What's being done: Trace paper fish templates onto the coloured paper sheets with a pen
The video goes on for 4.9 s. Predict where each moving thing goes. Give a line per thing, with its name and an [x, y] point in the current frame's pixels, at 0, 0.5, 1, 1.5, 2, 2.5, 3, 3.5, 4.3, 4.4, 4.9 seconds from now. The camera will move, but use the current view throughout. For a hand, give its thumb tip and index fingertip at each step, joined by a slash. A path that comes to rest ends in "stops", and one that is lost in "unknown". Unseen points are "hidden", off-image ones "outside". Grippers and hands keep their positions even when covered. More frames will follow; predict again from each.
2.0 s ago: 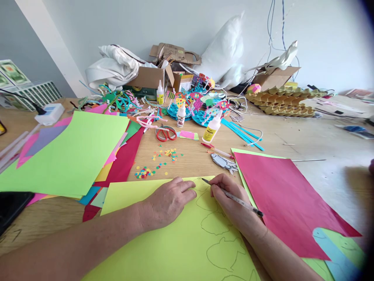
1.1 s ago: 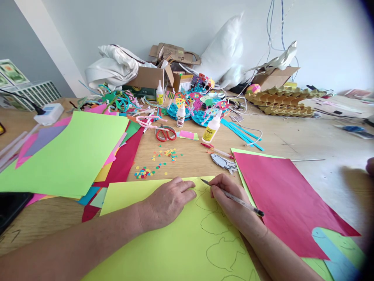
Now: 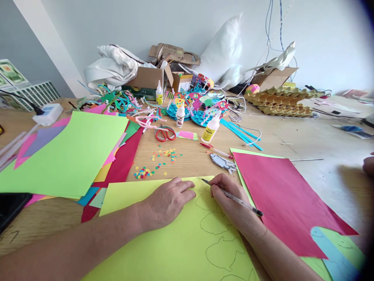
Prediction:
clear pen with black ends: [232, 197] [233, 197] [240, 198] [255, 202] [241, 210] [238, 209] [238, 210] [240, 212] stops
right hand: [214, 186]/[211, 187] [214, 187]/[211, 188] [218, 187]/[215, 186] [222, 192]/[225, 193] [217, 199]/[216, 199] [213, 199]/[214, 202] [214, 199]/[213, 202] [216, 200]/[216, 202] stops

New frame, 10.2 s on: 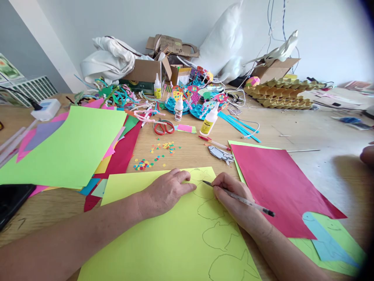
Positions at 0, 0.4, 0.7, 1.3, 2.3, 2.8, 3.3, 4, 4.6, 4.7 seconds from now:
clear pen with black ends: [238, 197] [238, 197] [245, 195] [294, 243] [224, 188] [221, 187] [221, 188] [229, 191] stops
left hand: [182, 187]/[194, 189] [182, 186]/[195, 188] [181, 186]/[194, 188] [177, 184]/[191, 187] [180, 186]/[186, 193] stops
right hand: [216, 189]/[216, 190] [217, 188]/[216, 190] [220, 185]/[220, 185] [245, 212]/[245, 212] [205, 180]/[203, 180] [204, 179]/[201, 180] [205, 180]/[202, 181] [210, 185]/[208, 186] stops

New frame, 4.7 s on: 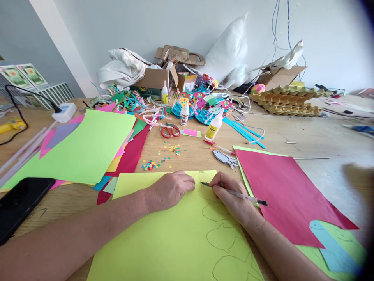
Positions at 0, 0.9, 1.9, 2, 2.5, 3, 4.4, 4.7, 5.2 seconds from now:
right hand: [215, 188]/[213, 189] [211, 184]/[208, 185] [212, 184]/[210, 185] [213, 185]/[211, 187] [213, 184]/[210, 184] [210, 183]/[207, 183] [212, 185]/[209, 186] stops

